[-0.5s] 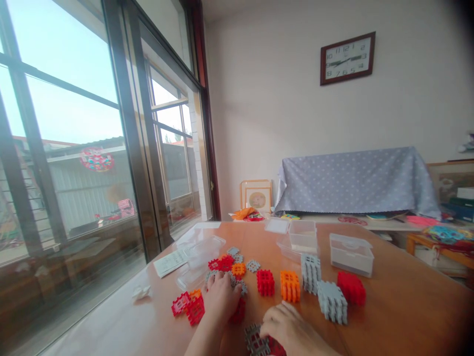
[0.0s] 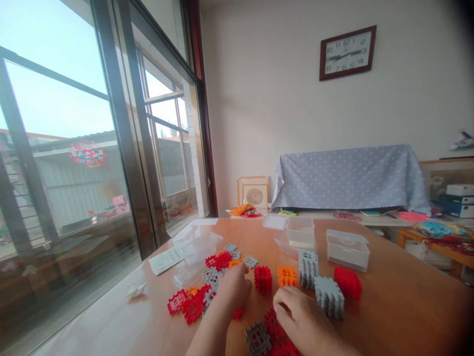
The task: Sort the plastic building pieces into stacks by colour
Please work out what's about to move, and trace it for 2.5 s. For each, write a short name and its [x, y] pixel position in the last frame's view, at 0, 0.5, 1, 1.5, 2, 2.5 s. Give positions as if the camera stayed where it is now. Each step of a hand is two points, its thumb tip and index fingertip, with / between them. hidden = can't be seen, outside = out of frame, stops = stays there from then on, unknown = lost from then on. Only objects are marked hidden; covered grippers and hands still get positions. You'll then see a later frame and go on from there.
red plastic lattice piece: [274, 323] [277, 319] [282, 293] [280, 272] [291, 275] [264, 261]
left hand: [245, 284]/[249, 275] [249, 282]/[255, 275] [276, 285]/[279, 288] [272, 274]/[269, 274] [284, 287]/[281, 280] [256, 272]/[255, 269]
right hand: [281, 306]/[280, 316] [279, 339]/[274, 323] [286, 284]/[290, 303] [287, 277]/[283, 275] [295, 271]/[290, 270] [301, 268]/[296, 268]

